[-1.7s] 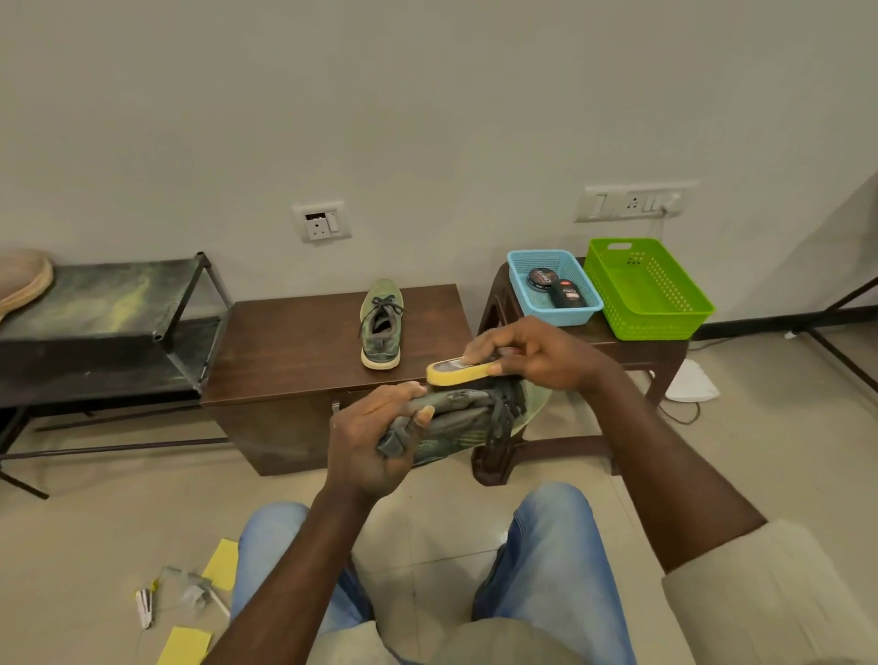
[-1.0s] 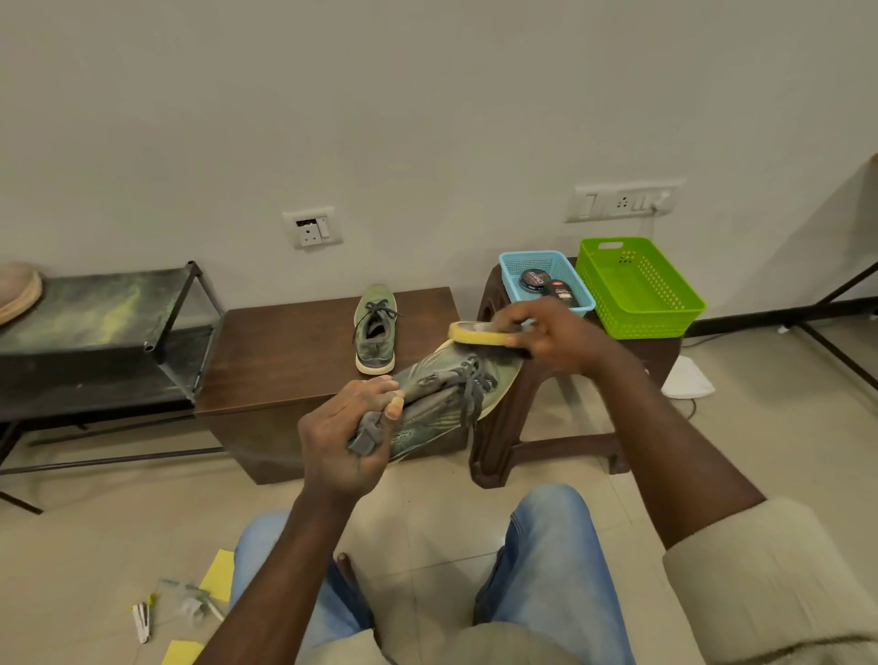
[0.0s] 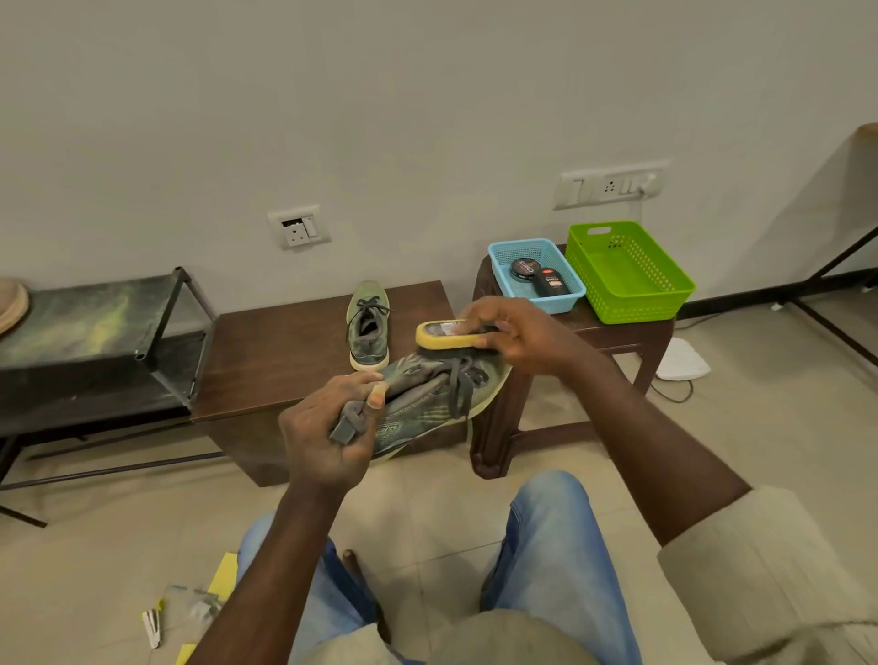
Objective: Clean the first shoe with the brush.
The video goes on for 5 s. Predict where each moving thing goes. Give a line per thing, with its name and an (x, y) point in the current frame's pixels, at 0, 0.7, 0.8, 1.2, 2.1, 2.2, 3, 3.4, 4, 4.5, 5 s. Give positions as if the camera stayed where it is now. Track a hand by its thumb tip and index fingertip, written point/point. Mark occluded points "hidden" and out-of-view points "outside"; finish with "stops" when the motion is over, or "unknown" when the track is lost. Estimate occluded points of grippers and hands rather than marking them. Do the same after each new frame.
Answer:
green sneaker with dark laces: (428, 398) (446, 418) (445, 422) (448, 416) (396, 384) (402, 385) (392, 380) (404, 379) (403, 403) (425, 424) (415, 422)
yellow shoe brush: (460, 335) (435, 373) (425, 377) (442, 369) (473, 330) (492, 298) (455, 335) (479, 298) (428, 337) (455, 360) (486, 347)
left hand: (373, 381)/(379, 384) (398, 399)/(402, 394) (402, 402)/(408, 395) (397, 391)/(410, 388) (328, 373)/(337, 371) (331, 377)/(340, 375) (339, 387)/(346, 377) (347, 387)/(358, 380) (349, 398)/(363, 400) (349, 403)/(362, 408) (346, 397)/(356, 400)
right hand: (476, 342)/(464, 337) (457, 366)/(436, 363) (440, 372)/(421, 371) (463, 368)/(442, 367) (478, 348)/(476, 327) (495, 313)/(498, 289) (453, 358)/(456, 333) (483, 317)/(487, 301) (446, 345)/(422, 330) (472, 349)/(446, 349) (500, 342)/(475, 340)

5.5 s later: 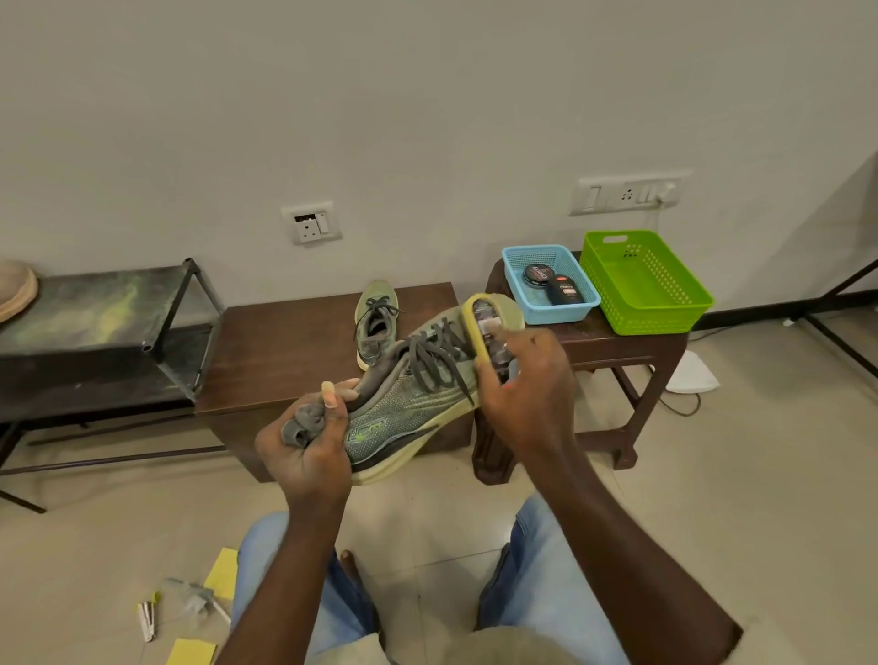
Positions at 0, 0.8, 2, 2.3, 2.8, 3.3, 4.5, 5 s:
green sneaker with dark laces: (409, 391) (414, 367) (410, 355) (413, 379) (408, 386) (412, 384) (417, 364) (423, 395)
yellow shoe brush: (490, 340) (496, 312) (408, 408) (479, 331) (468, 349) (467, 360) (432, 407) (464, 358)
left hand: (331, 384)/(352, 388) (349, 366)/(361, 364) (345, 374)/(358, 369) (356, 376)/(363, 362) (352, 377)/(369, 368) (354, 374)/(362, 363) (362, 387)/(376, 373) (370, 395)/(395, 394)
right hand: (478, 358)/(491, 325) (478, 317)/(508, 289) (387, 418)/(405, 396) (466, 323)/(486, 309) (455, 342)/(470, 331) (455, 364)/(468, 347) (412, 417)/(432, 387) (464, 373)/(470, 355)

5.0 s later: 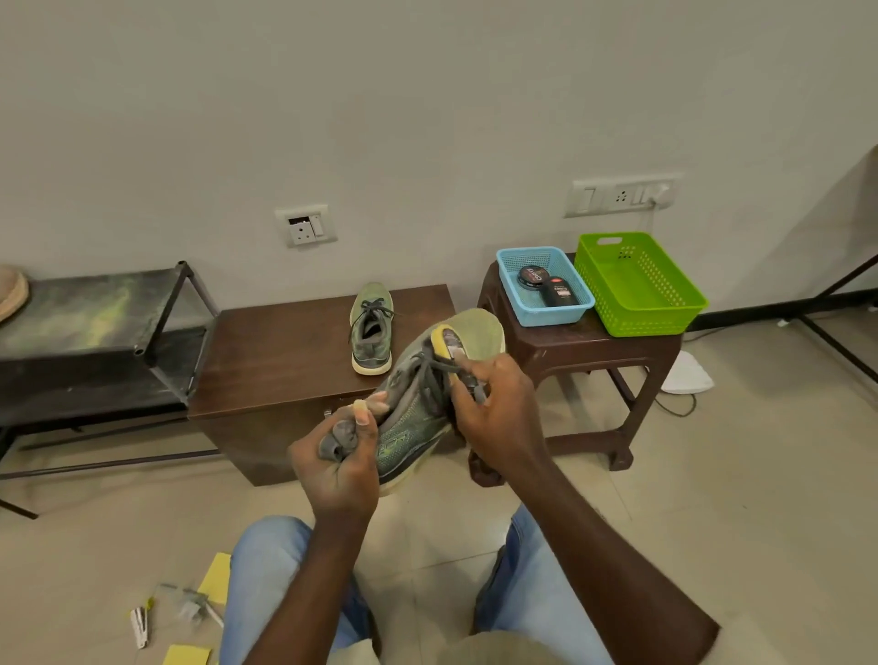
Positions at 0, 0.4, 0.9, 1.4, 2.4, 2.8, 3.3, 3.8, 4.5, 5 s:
green sneaker with dark laces: (414, 399) (432, 410) (432, 409) (424, 407) (449, 441) (456, 431) (448, 427) (437, 422) (403, 385) (392, 343)
yellow shoe brush: (457, 362) (487, 340) (490, 345) (463, 357) (436, 388) (421, 385) (436, 373) (456, 358) (434, 332) (450, 288)
left hand: (361, 399)/(387, 398) (381, 402)/(404, 405) (382, 402)/(405, 404) (379, 409)/(401, 417) (401, 423)/(414, 422) (407, 417)/(419, 420) (388, 412)/(405, 415) (393, 436)/(400, 433) (373, 401)/(377, 398) (353, 373)/(359, 366)
right hand: (456, 376)/(462, 358) (486, 350)/(494, 339) (495, 358)/(496, 343) (469, 374)/(468, 354) (456, 378)/(427, 372) (447, 369)/(421, 363) (451, 359)/(427, 354) (469, 346)/(442, 341) (467, 339)/(435, 323) (481, 293)/(448, 268)

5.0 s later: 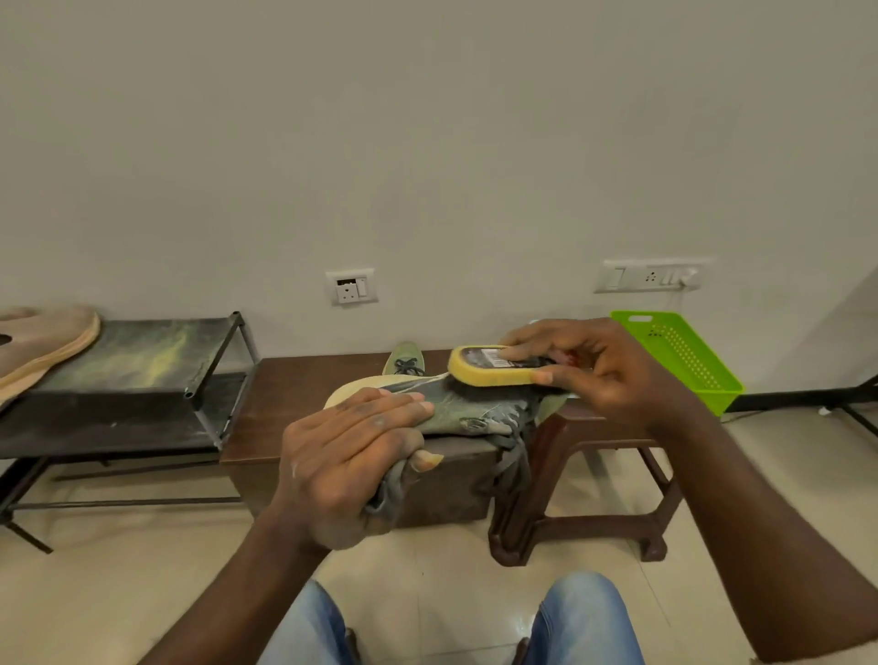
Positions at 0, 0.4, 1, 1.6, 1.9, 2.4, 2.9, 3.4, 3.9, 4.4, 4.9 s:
green sneaker with dark laces: (460, 418) (457, 431) (453, 453) (464, 442) (466, 431) (474, 445) (465, 445) (461, 446) (448, 438) (457, 454) (446, 456)
yellow shoe brush: (505, 366) (500, 366) (470, 399) (495, 384) (515, 377) (485, 393) (513, 398) (485, 398) (508, 394) (461, 401) (493, 401)
left hand: (426, 444)/(424, 436) (399, 400)/(404, 404) (415, 418)/(409, 425) (426, 415)/(426, 429) (447, 436)/(445, 439) (452, 443)/(450, 445) (431, 429)/(427, 443) (420, 419)/(422, 431) (403, 416)/(405, 428) (408, 421)/(410, 435) (379, 416)/(388, 425)
right hand: (533, 372)/(505, 348) (523, 365)/(497, 350) (496, 398)/(470, 389) (517, 388)/(492, 375) (538, 384)/(517, 363) (518, 406)/(489, 388) (534, 405)/(512, 392) (507, 405)/(487, 394) (526, 396)/(507, 393) (490, 402)/(469, 396) (510, 400)/(496, 397)

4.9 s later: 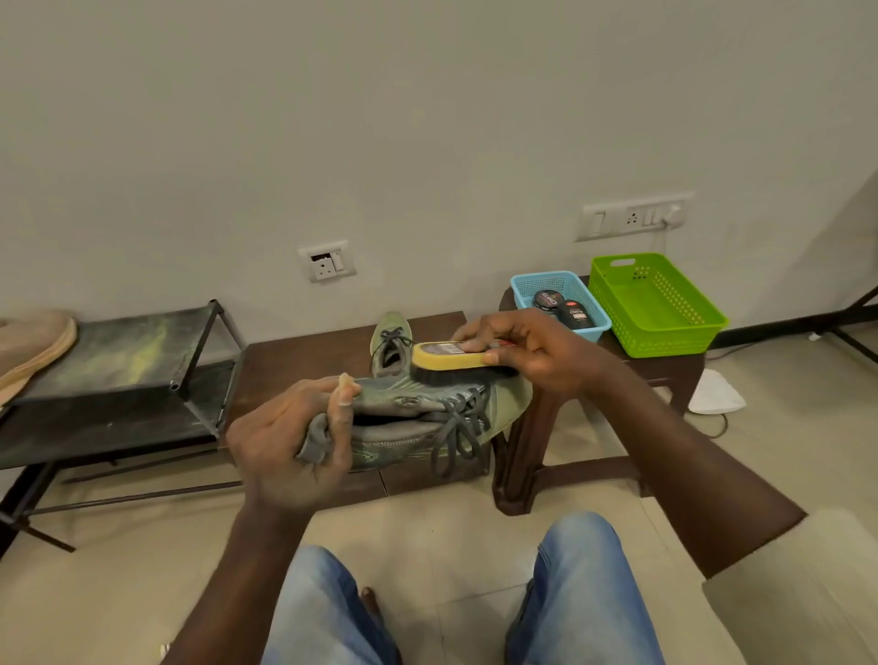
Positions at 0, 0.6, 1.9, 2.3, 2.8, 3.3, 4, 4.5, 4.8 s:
green sneaker with dark laces: (412, 415) (410, 421) (407, 418) (403, 404) (394, 393) (404, 395) (417, 401) (415, 400) (403, 384)
yellow shoe brush: (461, 357) (442, 371) (493, 339) (514, 317) (492, 302) (473, 321) (511, 297) (524, 297) (492, 329)
left hand: (337, 382)/(351, 391) (330, 380)/(346, 386) (307, 380)/(330, 390) (296, 373)/(332, 390) (299, 372)/(338, 400) (312, 386)/(352, 413) (321, 394)/(353, 405) (309, 381)/(354, 388) (306, 384)/(346, 394)
right hand: (479, 354)/(462, 352) (466, 372)/(449, 372) (509, 339)/(493, 336) (527, 329)/(520, 318) (491, 322)/(494, 313) (471, 341)/(473, 323) (520, 296)/(506, 288) (515, 302)/(526, 285) (472, 334)/(490, 302)

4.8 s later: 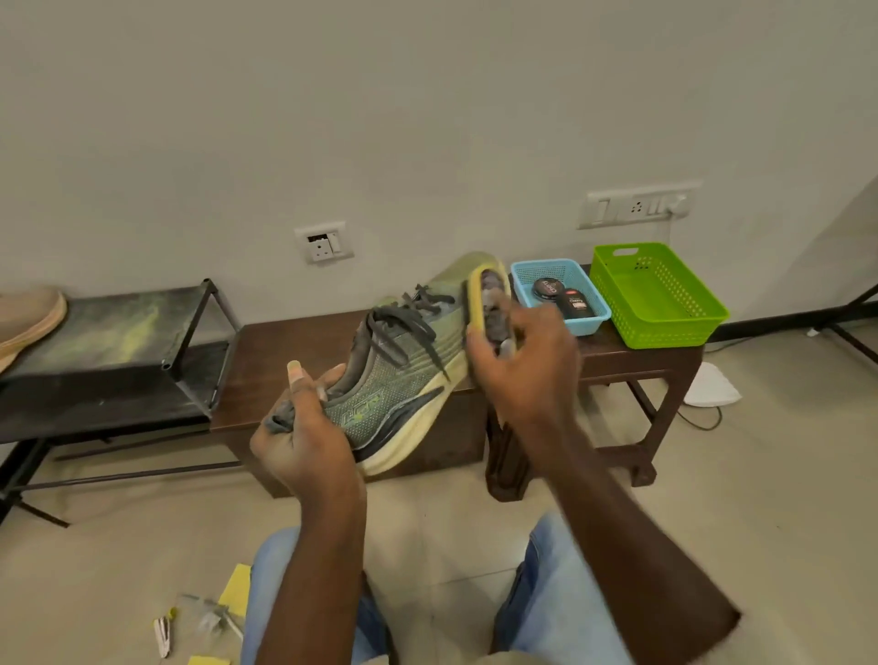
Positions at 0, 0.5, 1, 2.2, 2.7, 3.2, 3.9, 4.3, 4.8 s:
green sneaker with dark laces: (398, 370) (386, 363) (393, 379) (411, 381) (419, 393) (430, 404) (438, 413) (446, 424) (449, 462)
yellow shoe brush: (491, 315) (457, 300) (449, 315) (486, 357) (484, 348) (501, 321) (491, 342) (537, 324) (510, 369)
left hand: (297, 368)/(338, 379) (301, 377)/(324, 389) (311, 376)/(350, 405) (325, 383)/(365, 392) (342, 388)/(384, 395) (351, 386)/(392, 411) (356, 406)/(402, 436) (368, 423)/(404, 461) (377, 454)/(399, 475)
right hand: (470, 321)/(490, 288) (436, 300)/(455, 281) (423, 324)/(447, 303) (488, 374)/(493, 340) (475, 354)/(488, 335) (492, 320)/(501, 318) (495, 366)/(502, 360) (547, 334)/(539, 316) (526, 366)/(501, 358)

